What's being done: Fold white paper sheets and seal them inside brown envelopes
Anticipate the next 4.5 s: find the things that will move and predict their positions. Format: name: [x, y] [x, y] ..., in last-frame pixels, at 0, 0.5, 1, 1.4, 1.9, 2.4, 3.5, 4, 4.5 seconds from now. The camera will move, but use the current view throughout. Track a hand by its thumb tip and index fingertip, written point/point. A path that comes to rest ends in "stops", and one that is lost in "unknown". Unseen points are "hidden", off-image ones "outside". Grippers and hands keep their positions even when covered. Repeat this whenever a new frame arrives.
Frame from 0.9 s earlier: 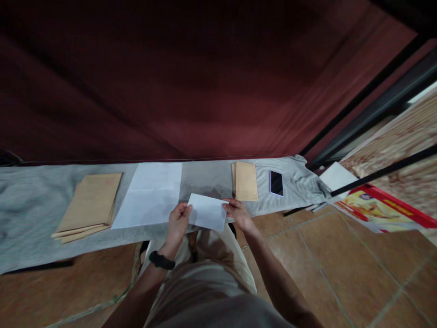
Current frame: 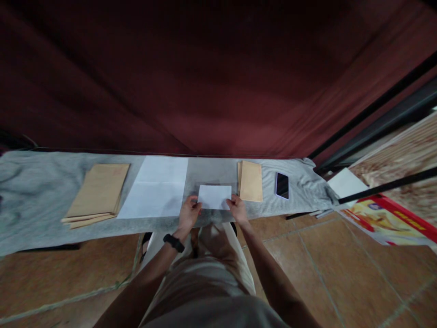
left hand: [202, 203]/[199, 199] [198, 206]/[196, 199] [211, 208]/[209, 197] [209, 211]/[212, 199] [211, 212]/[212, 197] [214, 212]/[212, 198] [205, 203]/[203, 190] [204, 203]/[203, 190] [203, 204]/[199, 190]
right hand: [225, 200]/[226, 200] [225, 200]/[224, 192] [224, 199]/[224, 190] [206, 204]/[206, 194] [208, 205]/[209, 193] [215, 207]/[218, 195] [217, 205]/[221, 194] [209, 202]/[210, 191] unknown

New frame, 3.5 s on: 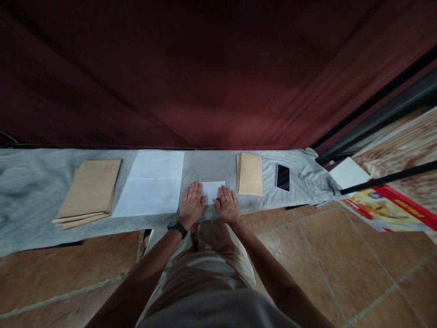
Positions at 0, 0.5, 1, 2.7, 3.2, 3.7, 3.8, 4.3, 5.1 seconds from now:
folded white paper: [211, 193] [208, 191] [209, 193] [203, 180] [203, 186] [207, 189] stops
left hand: [203, 198]/[200, 185] [202, 198]/[200, 185] [201, 199]/[196, 185] [201, 194]/[205, 193] [201, 195]/[200, 193] [196, 198]/[194, 196] [195, 197]/[195, 198] [193, 200]/[192, 197] [208, 201]/[209, 188]
right hand: [215, 200]/[219, 189] [207, 197]/[208, 185] unknown

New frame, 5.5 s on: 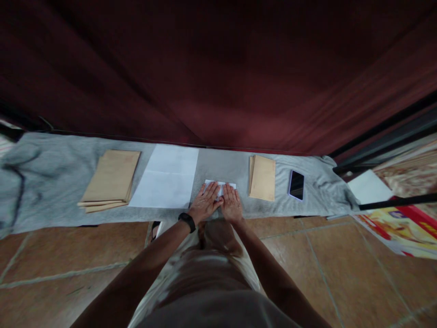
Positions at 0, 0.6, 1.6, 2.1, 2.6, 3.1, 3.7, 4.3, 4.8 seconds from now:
left hand: [221, 202]/[220, 188] [221, 203]/[220, 188] [217, 199]/[214, 185] [221, 200]/[224, 188] [216, 198]/[213, 184] [215, 198]/[213, 184] [209, 202]/[207, 188] [213, 212]/[212, 198] [214, 213]/[212, 198]
right hand: [222, 199]/[224, 187] [229, 200]/[233, 189] [228, 198]/[233, 186] [228, 198]/[233, 187] [230, 199]/[235, 188] [223, 200]/[226, 189] [224, 201]/[230, 189] [225, 202]/[232, 190] [222, 192]/[223, 183]

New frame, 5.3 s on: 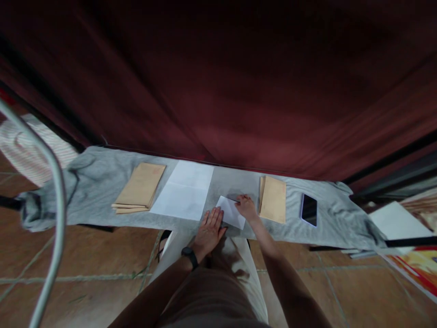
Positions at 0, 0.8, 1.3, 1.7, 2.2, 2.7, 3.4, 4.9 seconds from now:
left hand: [224, 228]/[223, 213] [221, 216]/[218, 205] [223, 217]/[226, 215] [214, 215]/[223, 205] [215, 224]/[223, 216] [229, 221]/[227, 208] [218, 225]/[216, 212] unknown
right hand: [238, 204]/[236, 200] [239, 209]/[239, 210] [239, 207]/[237, 208] [255, 200]/[240, 201] [239, 212]/[240, 212] stops

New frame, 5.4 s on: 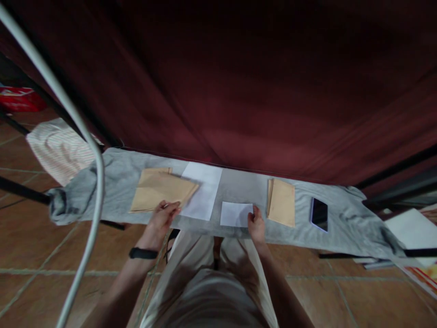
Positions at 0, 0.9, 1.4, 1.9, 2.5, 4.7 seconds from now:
folded white paper: [236, 215] [260, 209] stops
brown envelope: [169, 190] [217, 205] [219, 209] [223, 211] [228, 213] [241, 246]
left hand: [179, 204]/[169, 207] [230, 226]/[227, 224] [229, 231]/[236, 207] [229, 226]/[242, 205] [230, 227]/[247, 208] [223, 251]/[247, 237]
right hand: [251, 215]/[251, 207] [237, 217]/[234, 215] [245, 217]/[244, 217] [248, 218]/[247, 219] [249, 221]/[246, 217] [226, 257]/[217, 240]

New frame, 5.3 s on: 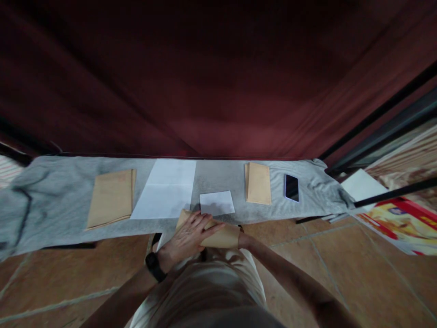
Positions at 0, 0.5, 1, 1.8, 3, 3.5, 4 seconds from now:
folded white paper: [217, 203] [217, 203] [219, 201] [218, 202] [228, 209] stops
brown envelope: [208, 231] [193, 222] [180, 218] [177, 217] [176, 219] [183, 215] [191, 215]
left hand: [203, 245]/[223, 225] [186, 230]/[203, 210] [181, 228]/[185, 205] [180, 227]/[182, 205] [181, 227]/[183, 205] [186, 225]/[189, 203] [194, 224]/[196, 202]

